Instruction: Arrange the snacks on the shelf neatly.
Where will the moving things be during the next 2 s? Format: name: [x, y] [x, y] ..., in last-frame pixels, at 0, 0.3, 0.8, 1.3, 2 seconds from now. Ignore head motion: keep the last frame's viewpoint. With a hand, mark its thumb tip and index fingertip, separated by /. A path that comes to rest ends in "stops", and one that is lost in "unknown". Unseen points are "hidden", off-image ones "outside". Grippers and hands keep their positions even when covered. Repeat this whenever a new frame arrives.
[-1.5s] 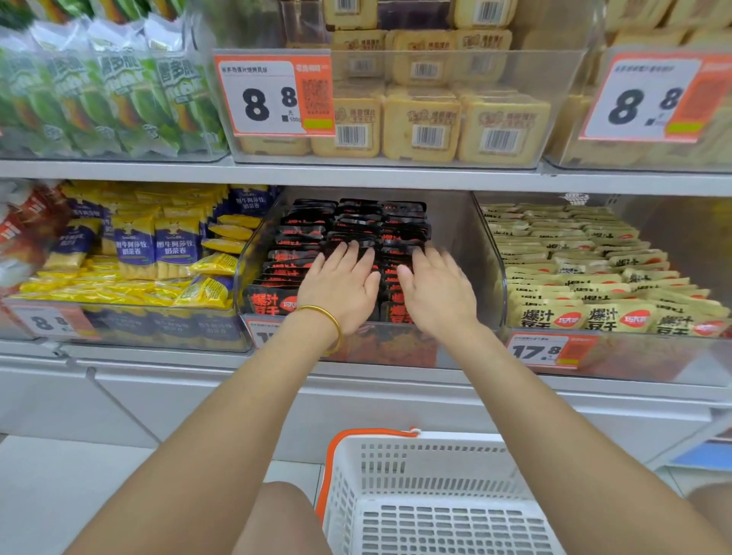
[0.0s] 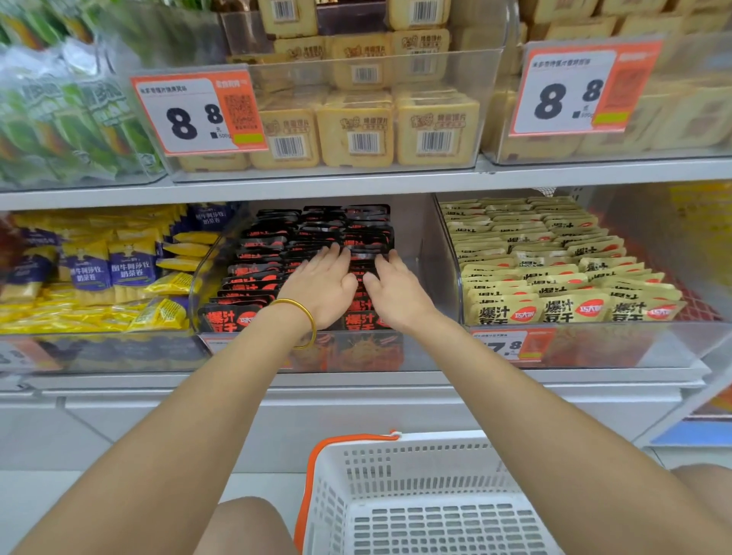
left hand: [348, 272]/[345, 243] [325, 269]/[318, 244] [334, 260]/[328, 236] [341, 274]/[336, 249] [456, 274]/[451, 235]
right hand: [367, 272]/[372, 261] [374, 265]/[383, 251] [378, 265]/[387, 247] [377, 262]/[383, 279] [523, 262]/[511, 250]

